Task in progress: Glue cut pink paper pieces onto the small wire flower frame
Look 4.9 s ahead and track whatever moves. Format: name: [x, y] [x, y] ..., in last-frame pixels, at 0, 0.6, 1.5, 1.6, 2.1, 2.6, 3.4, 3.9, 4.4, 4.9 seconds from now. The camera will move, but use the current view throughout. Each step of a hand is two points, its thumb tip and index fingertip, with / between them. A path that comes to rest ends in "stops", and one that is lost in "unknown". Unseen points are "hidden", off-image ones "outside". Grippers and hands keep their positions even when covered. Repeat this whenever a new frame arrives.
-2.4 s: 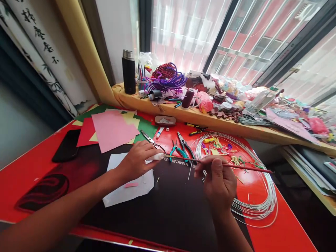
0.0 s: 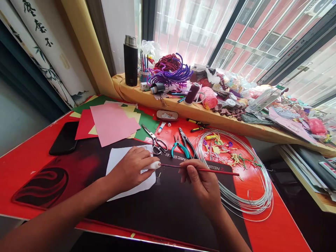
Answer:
red-handled paintbrush: [201, 169] [204, 172] [202, 174] [202, 174] [201, 176] [204, 172] [206, 174] [202, 178] [203, 173] [202, 172]
left hand: [155, 166]/[159, 164] [156, 167]/[160, 163] [151, 164]/[156, 160] [150, 163]/[156, 159] [149, 162]/[154, 158] [152, 167]/[158, 163] stops
right hand: [188, 166]/[179, 168] [193, 165]/[184, 173] [197, 168]/[187, 174] [197, 168]/[187, 175] [198, 170]/[189, 177] [198, 166]/[189, 170] [205, 168]/[195, 172] [198, 173]/[188, 179] [202, 167]/[193, 172] [202, 167]/[192, 172]

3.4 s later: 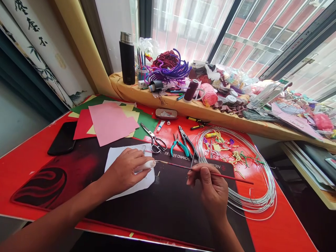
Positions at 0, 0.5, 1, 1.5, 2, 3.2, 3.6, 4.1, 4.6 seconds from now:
red-handled paintbrush: [205, 172] [201, 177] [202, 171] [201, 171] [201, 170] [204, 173] [208, 185] [201, 184] [182, 176]
small white glue bottle: [147, 165] [146, 163] [146, 166] [147, 166] [148, 166] [152, 139] [174, 124] [173, 127] [173, 127]
left hand: [149, 166]/[155, 163] [147, 163]/[153, 161] [149, 166]/[154, 163] [149, 165]/[155, 161] [149, 166]/[155, 162] [157, 142]/[153, 142] [175, 126]/[174, 126] [170, 130]/[169, 120] [131, 174]/[130, 176]
right hand: [204, 166]/[193, 171] [196, 171]/[186, 177] [201, 166]/[191, 171] [200, 165]/[191, 170] [202, 164]/[191, 169] [206, 168]/[195, 171] [212, 181]/[201, 184] [206, 179]/[196, 182] [182, 170]/[176, 177]

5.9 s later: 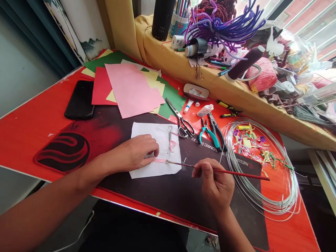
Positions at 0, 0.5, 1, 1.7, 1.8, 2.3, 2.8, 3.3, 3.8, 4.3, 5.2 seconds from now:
red-handled paintbrush: [216, 170] [209, 169] [216, 169] [215, 168] [212, 168] [211, 167] [216, 170] [224, 172] [220, 176] [219, 176] [214, 177]
left hand: [153, 155]/[154, 158] [155, 156]/[154, 157] [155, 155]/[155, 157] [154, 156]/[155, 157] [154, 156]/[155, 157] [154, 156]/[155, 157] [154, 155]/[154, 158] [155, 161]/[156, 157] [154, 155]/[151, 155] [153, 165]/[151, 160] [154, 148]/[154, 151]
right hand: [204, 161]/[195, 171] [195, 161]/[188, 172] [205, 161]/[195, 171] [204, 159]/[193, 170] [200, 160]/[191, 171] [200, 158]/[190, 170] [206, 161]/[195, 171] [225, 165]/[212, 171] [222, 169]/[208, 175] [221, 169]/[207, 176] [217, 170]/[205, 177]

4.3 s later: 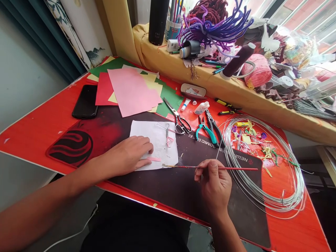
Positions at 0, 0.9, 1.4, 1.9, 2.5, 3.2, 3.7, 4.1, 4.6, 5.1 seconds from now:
red-handled paintbrush: [211, 167] [206, 169] [208, 171] [206, 172] [202, 171] [203, 169] [202, 163] [197, 151] [186, 146] [187, 144]
small pink paper strip: [154, 159] [155, 151] [157, 148] [156, 152] [147, 149] [147, 146] stops
white paper sheet: [153, 146] [153, 146] [153, 146] [151, 147] [144, 146] stops
left hand: [151, 160]/[149, 155] [152, 144]/[152, 147] [150, 141]/[157, 147] [150, 145]/[157, 153] [143, 141]/[148, 148] [146, 146]/[147, 140] [144, 146]/[144, 144] [141, 145]/[141, 147] stops
right hand: [212, 160]/[201, 168] [208, 161]/[198, 169] [211, 163]/[199, 171] [210, 164]/[199, 172] [206, 163]/[196, 172] [208, 161]/[197, 169] [207, 155]/[196, 164] [189, 144]/[181, 153] [172, 141]/[166, 151] [179, 138]/[171, 148]

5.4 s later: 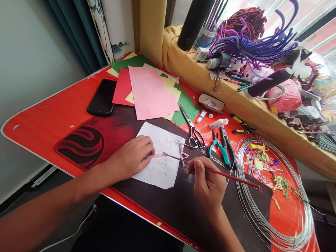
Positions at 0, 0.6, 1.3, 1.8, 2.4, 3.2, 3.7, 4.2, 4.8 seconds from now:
red-handled paintbrush: [211, 169] [215, 172] [214, 173] [216, 173] [219, 177] [222, 184] [224, 188] [228, 191] [225, 189]
left hand: [152, 154]/[152, 157] [152, 153]/[152, 157] [153, 154]/[152, 157] [152, 153]/[152, 157] [153, 155]/[152, 157] [152, 158]/[152, 157] [153, 157]/[151, 159] [155, 158]/[167, 156] [154, 155]/[164, 158]
right hand: [197, 160]/[188, 169] [203, 161]/[192, 171] [204, 163]/[192, 172] [205, 163]/[194, 169] [206, 166]/[195, 172] [213, 172]/[201, 179] [215, 176]/[202, 182] [221, 179]/[206, 185] [220, 179]/[206, 184]

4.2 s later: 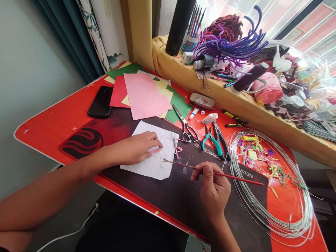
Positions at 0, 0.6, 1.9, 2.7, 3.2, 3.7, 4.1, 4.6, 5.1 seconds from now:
red-handled paintbrush: [213, 172] [211, 171] [209, 171] [268, 148] [264, 140] hidden hidden hidden hidden
small pink paper strip: [156, 148] hidden [152, 147] [155, 141] [158, 141] [162, 141] [165, 142] [181, 142] [183, 148]
left hand: [151, 152]/[161, 150] [149, 150]/[158, 151] [147, 151]/[154, 151] [156, 145]/[156, 144] unknown
right hand: [206, 163]/[195, 170] [206, 163]/[195, 170] [206, 163]/[195, 170] [249, 133]/[242, 136] [240, 126]/[243, 132] [224, 125]/[227, 127] [189, 140]/[186, 143] [188, 148]/[187, 146] [188, 149]/[186, 150]

